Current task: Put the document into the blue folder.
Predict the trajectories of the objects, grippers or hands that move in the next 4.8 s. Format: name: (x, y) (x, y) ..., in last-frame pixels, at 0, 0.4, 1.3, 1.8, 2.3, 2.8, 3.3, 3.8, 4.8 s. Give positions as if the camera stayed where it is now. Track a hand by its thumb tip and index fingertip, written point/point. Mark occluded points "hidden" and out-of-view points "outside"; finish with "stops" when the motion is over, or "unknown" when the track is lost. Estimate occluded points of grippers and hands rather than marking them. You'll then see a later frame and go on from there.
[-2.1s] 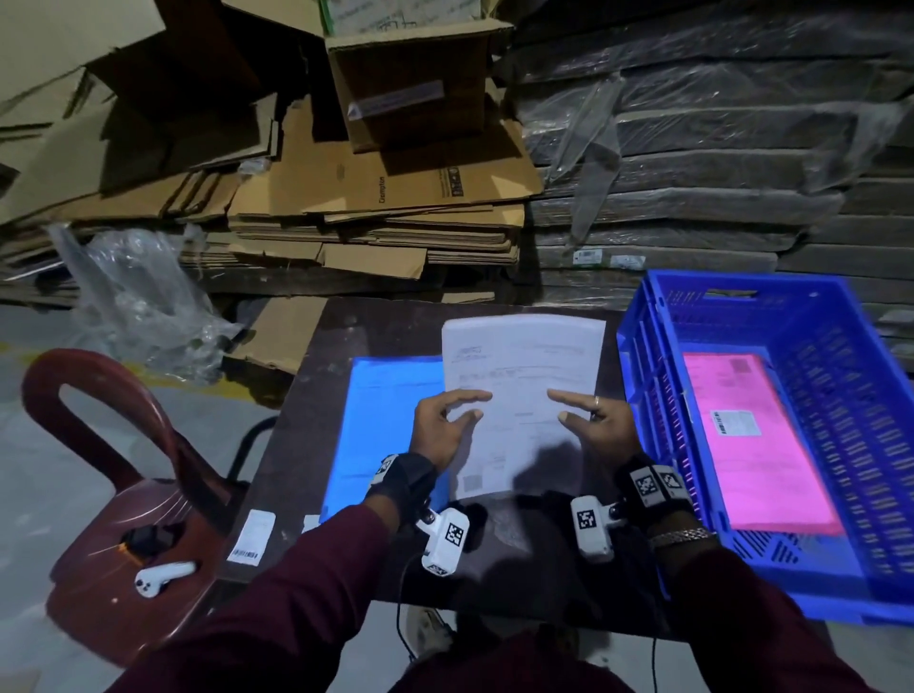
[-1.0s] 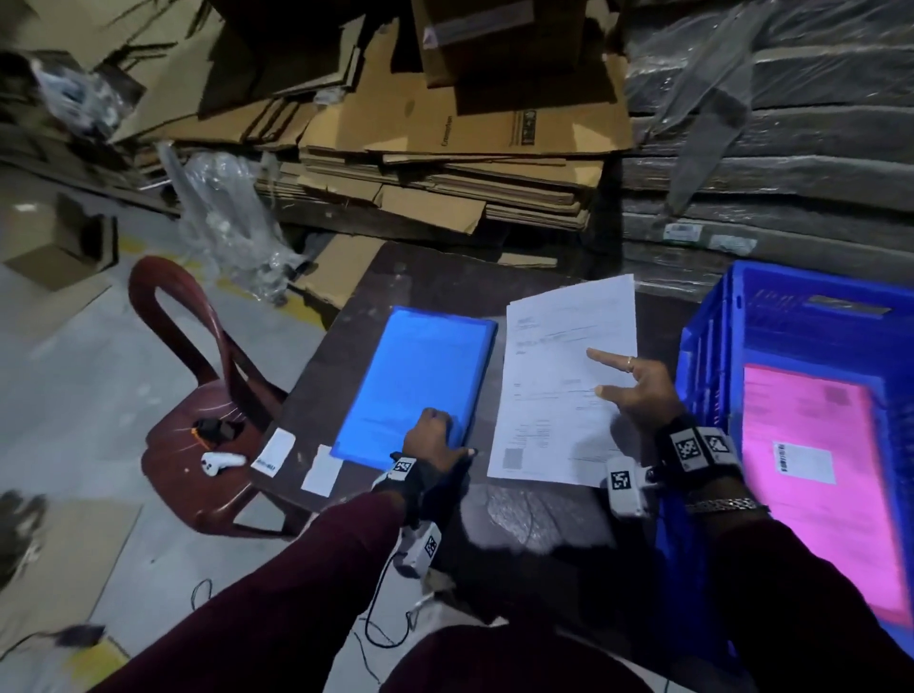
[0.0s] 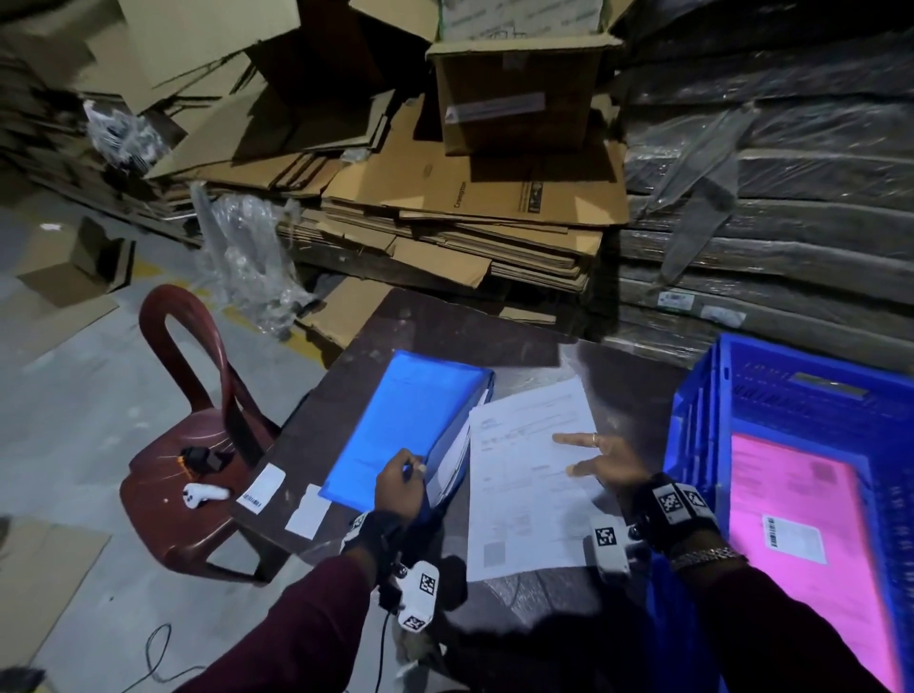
white printed document: (531, 479) (518, 465) (502, 446) (501, 454) (503, 442) (504, 439) (504, 436) (502, 454) (507, 445)
left hand: (421, 469)/(415, 478) (425, 473)/(424, 474) (425, 476)/(422, 479) (428, 477)/(421, 482) (432, 477)/(427, 481) (428, 481)/(422, 483) (430, 480)/(423, 482) (428, 483)/(423, 485) (417, 530)/(427, 514)
right hand: (579, 476)/(561, 441) (562, 464)/(548, 430) (530, 452)/(526, 421) (527, 490)/(527, 455) (527, 481)/(526, 444) (532, 472)/(532, 435) (528, 471)/(532, 433) (520, 502)/(524, 452) (522, 493)/(531, 452)

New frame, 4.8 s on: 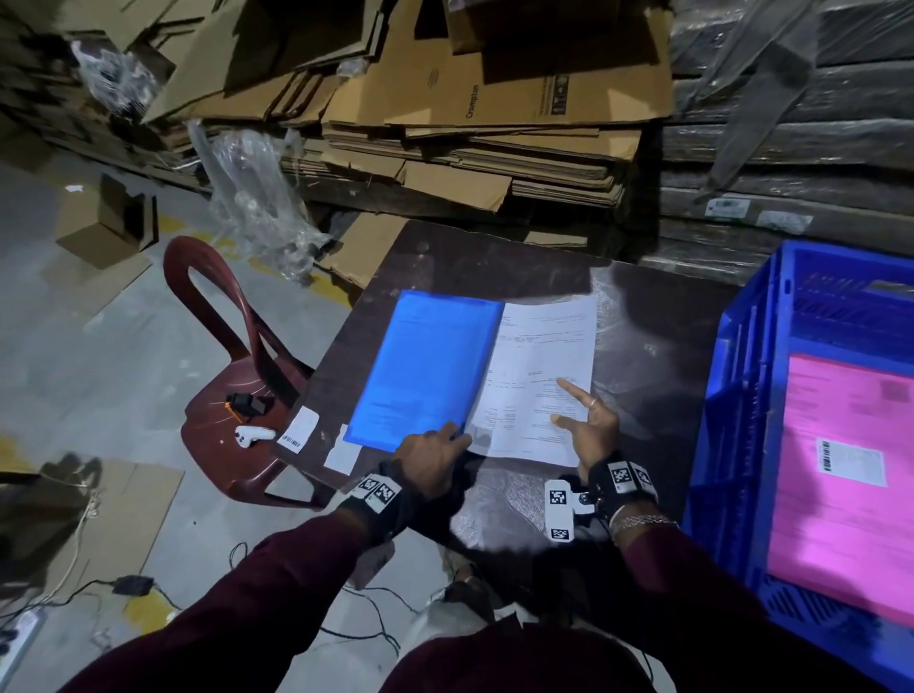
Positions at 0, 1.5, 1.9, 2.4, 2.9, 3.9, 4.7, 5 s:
white printed document: (536, 379) (539, 374) (536, 384) (534, 418) (532, 375) (517, 383) (498, 379) (487, 372)
left hand: (447, 464)/(456, 449) (453, 447)/(455, 443) (445, 445)/(450, 440) (437, 447)/(437, 423) (442, 447)/(447, 435) (405, 441)/(406, 408) (392, 424)/(379, 373) (395, 408)/(383, 364)
right hand: (552, 426)/(560, 384) (572, 393)/(576, 372) (571, 400)/(572, 381) (575, 438)/(574, 411) (568, 396)/(570, 373) (546, 403)/(550, 387) (497, 399)/(506, 384) (469, 392)/(488, 372)

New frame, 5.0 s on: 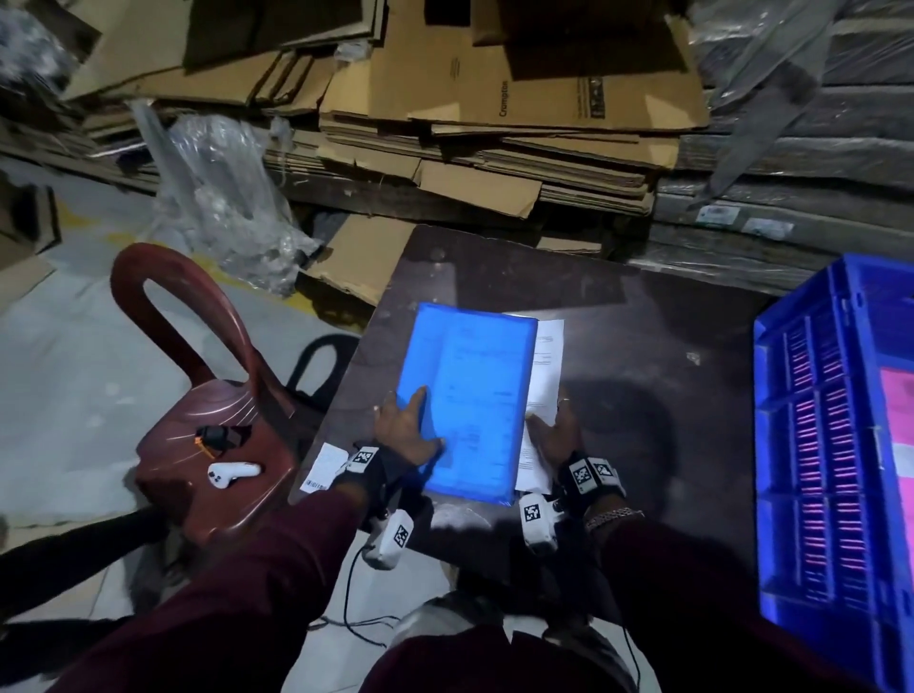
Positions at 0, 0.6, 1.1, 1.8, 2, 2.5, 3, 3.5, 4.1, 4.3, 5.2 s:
blue zip folder: (464, 400) (468, 401) (468, 401) (503, 408) (507, 406) (504, 410) (499, 409) (497, 411) (496, 409) (497, 406) (503, 407)
left hand: (448, 440)/(423, 390) (436, 430)/(417, 378) (435, 440)/(431, 372) (466, 440)/(456, 374) (468, 442)/(455, 376) (533, 493)/(505, 434) (520, 484)/(502, 433) (514, 491)/(501, 435) (541, 496)/(503, 436) (554, 508)/(506, 467) (555, 509)/(508, 436)
right hand: (527, 415)/(541, 391) (505, 415)/(542, 385) (510, 436)/(534, 389) (539, 415)/(576, 367) (567, 421)/(577, 371) (582, 516)/(588, 490) (553, 537)/(558, 505) (554, 523)/(566, 526) (560, 524)/(570, 515) (564, 526)/(573, 521) (573, 472)/(583, 467)

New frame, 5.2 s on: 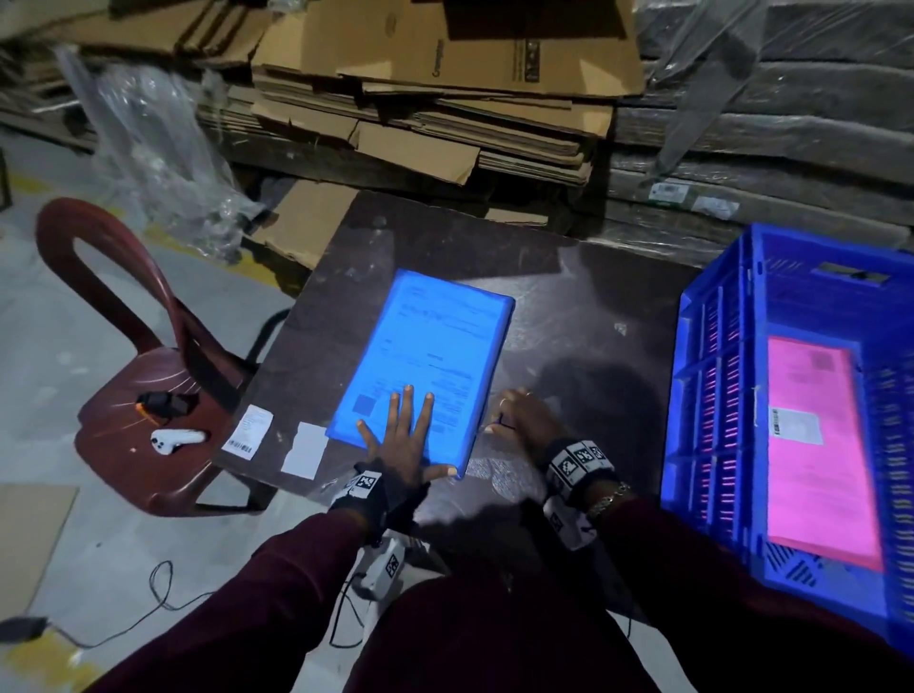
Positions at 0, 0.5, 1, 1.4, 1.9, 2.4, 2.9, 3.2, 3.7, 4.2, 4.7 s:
blue zip folder: (424, 370) (426, 369) (424, 369) (427, 371) (427, 372) (429, 369) (438, 378) (456, 395) (460, 405) (482, 410) (472, 420)
left hand: (465, 467)/(430, 399) (464, 471)/(430, 400) (464, 470)/(429, 398) (465, 468)/(429, 398) (467, 467)/(430, 397) (420, 403)/(382, 366) (400, 422)/(385, 373) (402, 438)/(409, 381) (426, 456)/(436, 418) (420, 400)/(424, 350) (409, 455)/(413, 395)
right hand: (490, 434)/(500, 430) (502, 395)/(510, 388) (517, 338)/(521, 335) (524, 306)/(526, 303) (531, 290)/(533, 290) (468, 399)/(489, 360) (469, 412)/(491, 385) (522, 420)/(518, 380) (522, 408)/(535, 379) (509, 467)/(563, 423) (489, 489)/(523, 427)

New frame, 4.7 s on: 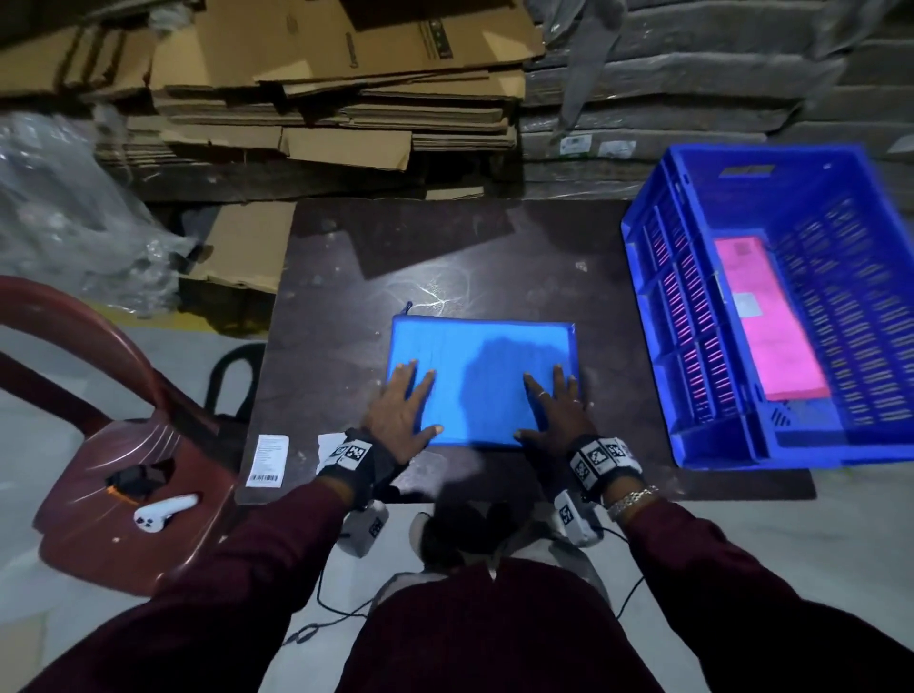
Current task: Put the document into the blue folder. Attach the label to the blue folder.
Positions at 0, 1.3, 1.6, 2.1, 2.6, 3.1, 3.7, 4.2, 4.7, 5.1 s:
white barcode label: (267, 460) (267, 460) (264, 463) (261, 434) (324, 415) (352, 427) (347, 451) (337, 465) (377, 478) (371, 448)
white label backing paper: hidden hidden hidden hidden hidden hidden hidden (296, 445) (282, 465) (283, 467)
left hand: (439, 429)/(425, 374) (252, 496)/(226, 462) (238, 511)/(210, 472) (220, 432)/(216, 424) (283, 407)/(290, 408) (314, 433)/(320, 430) (312, 440)/(315, 441) (270, 429)/(261, 443) (253, 443)/(262, 435) (277, 420)/(270, 389)
right hand: (518, 436)/(531, 373) (296, 451)/(293, 435) (264, 469)/(274, 439) (267, 442)/(263, 423) (326, 412)/(330, 396) (348, 426)/(356, 403) (342, 439)/(339, 429) (349, 453)/(349, 449) (379, 465)/(376, 454) (377, 442)/(373, 425)

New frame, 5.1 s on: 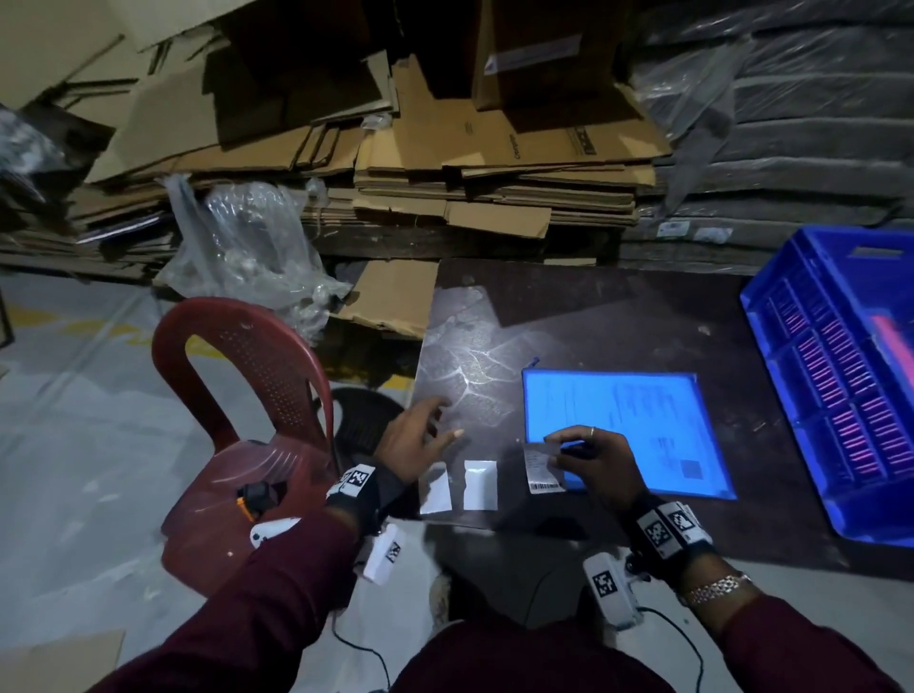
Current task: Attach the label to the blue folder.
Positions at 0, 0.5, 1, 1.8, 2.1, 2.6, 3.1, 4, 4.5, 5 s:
white barcode label: (544, 469) (568, 418) (624, 417) (612, 417) stops
left hand: (459, 433)/(450, 406) (554, 436)/(551, 408) (605, 419)/(607, 395) (599, 434)/(592, 408) (599, 431)/(591, 401) (614, 433)/(597, 405) (612, 435)/(596, 410) (607, 439)/(594, 404) (610, 436)/(596, 399) (602, 433)/(595, 399)
right hand: (552, 463)/(552, 445) (583, 422)/(596, 401) (638, 424)/(648, 411) (624, 415)/(628, 407) (627, 421)/(628, 412) (630, 426)/(630, 410) (628, 426)/(627, 411) (624, 437)/(618, 411) (630, 447)/(622, 412) (640, 465)/(622, 436)

